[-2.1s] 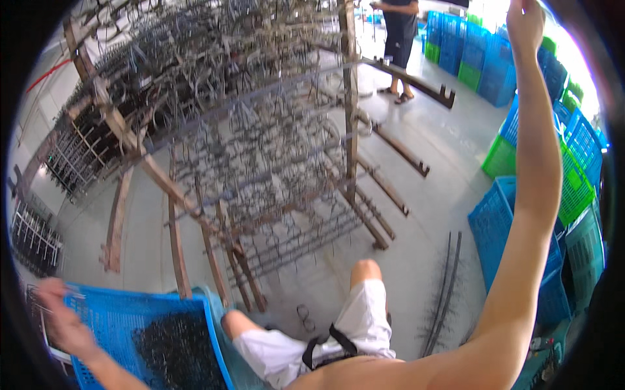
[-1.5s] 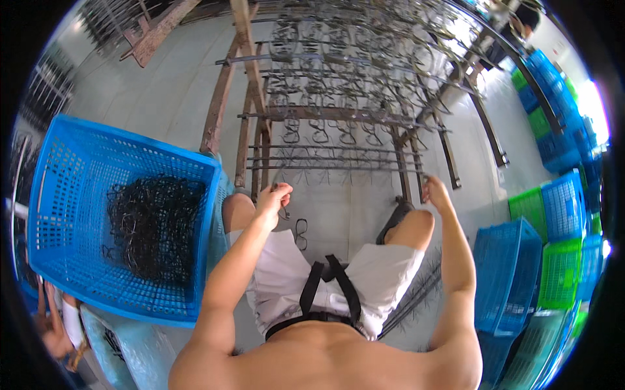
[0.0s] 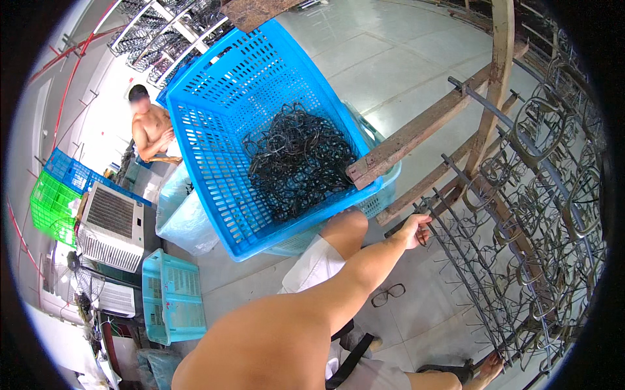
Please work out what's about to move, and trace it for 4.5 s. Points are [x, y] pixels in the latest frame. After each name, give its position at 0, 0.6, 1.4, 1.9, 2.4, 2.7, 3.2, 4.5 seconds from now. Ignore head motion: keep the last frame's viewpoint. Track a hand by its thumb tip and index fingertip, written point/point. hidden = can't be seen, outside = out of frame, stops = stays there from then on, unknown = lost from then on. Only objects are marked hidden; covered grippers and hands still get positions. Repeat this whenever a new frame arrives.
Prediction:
metal rod with wire prongs: [462, 281] [465, 288] [454, 313] [456, 335] [465, 350] [448, 320] [445, 300] [445, 300]
dark eyeglass frame: [422, 232] [416, 234] [409, 257] [400, 242] [388, 244] [394, 266] [394, 253] hidden
left hand: [427, 214]/[428, 220] [423, 212]/[427, 219] [417, 245]/[419, 247] [411, 239]/[415, 243] [395, 242]/[400, 245] [408, 247]/[418, 243] [397, 243]/[401, 242] [325, 204]/[324, 198]
right hand: [508, 362]/[505, 353] [505, 370]/[500, 366] [493, 373]/[497, 371] outside outside outside outside outside/[459, 386]

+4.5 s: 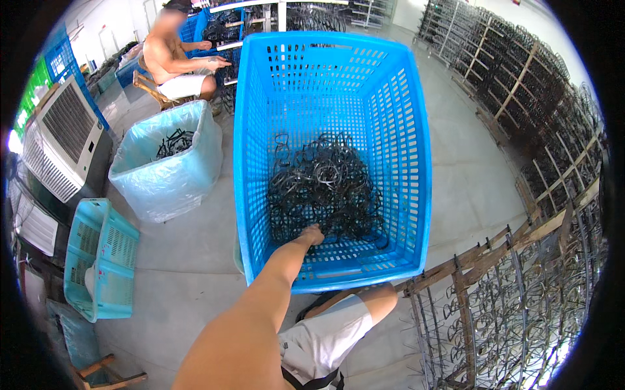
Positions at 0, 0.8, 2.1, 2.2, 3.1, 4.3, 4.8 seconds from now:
dark eyeglass frame: hidden hidden [358, 224] [364, 229] [409, 305] [416, 383] outside
left hand: [320, 237]/[318, 229] [337, 204]/[338, 202] [356, 220]/[357, 218] [363, 224]/[364, 222] [395, 311]/[400, 313] [401, 370]/[414, 365] outside/[408, 387]
right hand: outside outside outside outside outside [409, 389]/[413, 381] outside

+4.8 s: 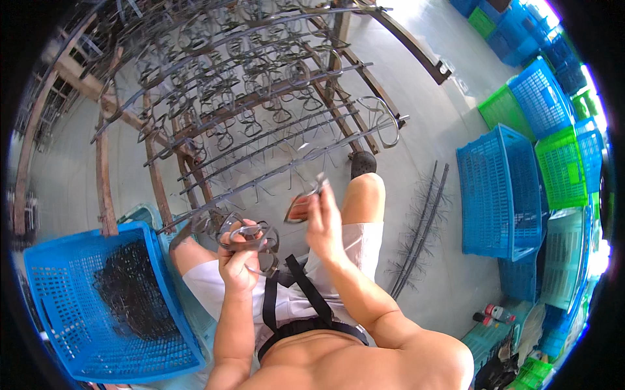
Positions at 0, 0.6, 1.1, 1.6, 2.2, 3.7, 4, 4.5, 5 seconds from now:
dark eyeglass frame: [309, 195] [343, 129] [337, 132] [346, 132] stops
dark eyeglass frame: hidden hidden hidden hidden [255, 215] [304, 149] [296, 152] [305, 150] [305, 150]
dark eyeglass frame: hidden hidden hidden hidden hidden [270, 263] [274, 245] [256, 260] [268, 243]
left hand: [253, 249]/[244, 237] [249, 246]/[258, 248] [250, 242]/[258, 244] [242, 245]/[250, 247] [237, 246]/[244, 244] [236, 255]/[239, 248] [245, 265]/[250, 257] [226, 267]/[225, 252] [204, 261]/[201, 248]
right hand: [315, 196]/[315, 182] [358, 128]/[354, 124] [348, 133]/[346, 127] [356, 131]/[356, 127] [246, 261]/[259, 222] [320, 145]/[316, 140] [308, 151]/[308, 144] [302, 192]/[317, 168] [271, 228]/[267, 219]

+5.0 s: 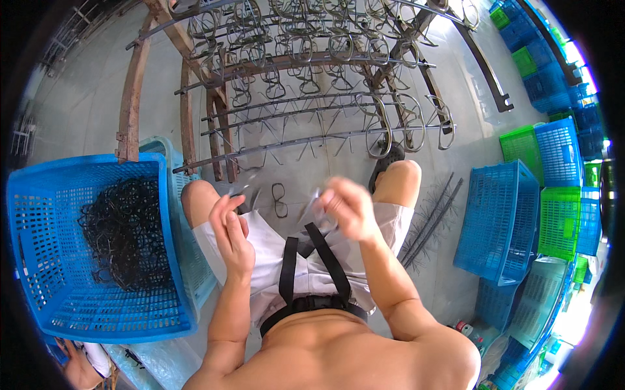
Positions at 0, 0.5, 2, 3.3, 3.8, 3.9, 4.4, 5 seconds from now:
dark eyeglass frame: [317, 208] [327, 131] hidden [356, 135] stops
dark eyeglass frame: [244, 190] [207, 212] [260, 206] [288, 137] [285, 135] [287, 137] hidden hidden
dark eyeglass frame: hidden hidden hidden hidden [141, 198] [138, 194] [196, 210] [278, 154]
left hand: [233, 214]/[232, 198] [206, 225]/[197, 211] [242, 211]/[240, 199] [147, 204]/[139, 200] [139, 200]/[141, 197] [141, 201]/[141, 194] [196, 207]/[192, 207] [109, 227]/[101, 235]
right hand: [326, 192]/[321, 182] [348, 133]/[343, 124] [258, 210]/[261, 187] [303, 134]/[296, 127] [293, 134]/[298, 123] [296, 136]/[301, 125] [206, 212]/[221, 168] [291, 148]/[292, 136]

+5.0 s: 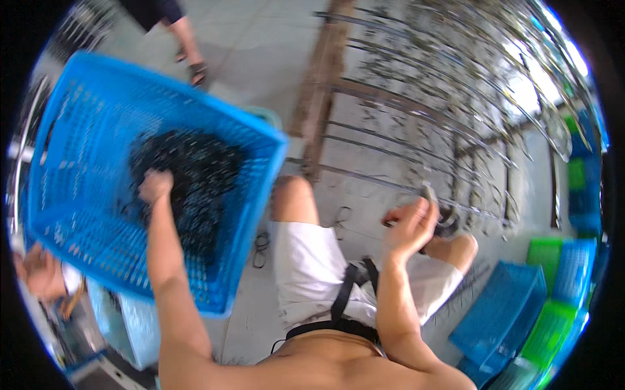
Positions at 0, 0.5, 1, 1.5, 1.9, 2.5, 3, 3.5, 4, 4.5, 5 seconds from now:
dark eyeglass frame: [415, 203] [377, 170] [374, 170] [365, 167] [366, 174] [365, 193] stops
dark eyeglass frame: hidden [211, 168] [267, 183] [292, 195] [297, 205] [339, 235] [374, 283] [432, 280] [519, 237] [499, 198] [493, 192]
dark eyeglass frame: hidden hidden [236, 192] [262, 201] [265, 213] [309, 239] [357, 279] [317, 239] [313, 211] [308, 204] [323, 187]
left hand: [169, 168]/[154, 170] [210, 172]/[206, 166] [250, 208]/[246, 189] [276, 212]/[278, 206] [281, 219]/[283, 202] [318, 245]/[329, 239] [357, 280]/[364, 287] [322, 190]/[328, 200] [325, 190]/[322, 195] [318, 184]/[315, 191] [333, 152]/[330, 150]
right hand: [422, 201]/[423, 190] [388, 175]/[390, 167] [386, 172]/[386, 162] [373, 165]/[380, 157] [371, 182]/[371, 180] [364, 243]/[359, 234] [386, 287]/[382, 277] [447, 276]/[440, 272] [522, 251]/[519, 245] [510, 201]/[505, 200] [503, 189]/[500, 195]

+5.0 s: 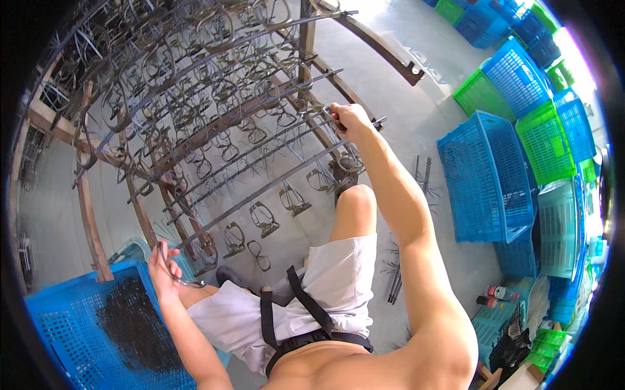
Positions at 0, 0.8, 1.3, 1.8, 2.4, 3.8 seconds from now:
dark eyeglass frame: [322, 119] [347, 131] [344, 134] [342, 135] [334, 133] [344, 130]
left hand: [159, 245]/[162, 242] [173, 258]/[170, 249] [171, 259]/[169, 250] [173, 260]/[172, 249] [173, 257]/[176, 248] [170, 254]/[171, 247]
right hand: [330, 105]/[331, 114] [370, 126]/[365, 130] [365, 127]/[358, 129] [358, 129]/[351, 128] [349, 131]/[345, 128] [363, 121]/[356, 127]

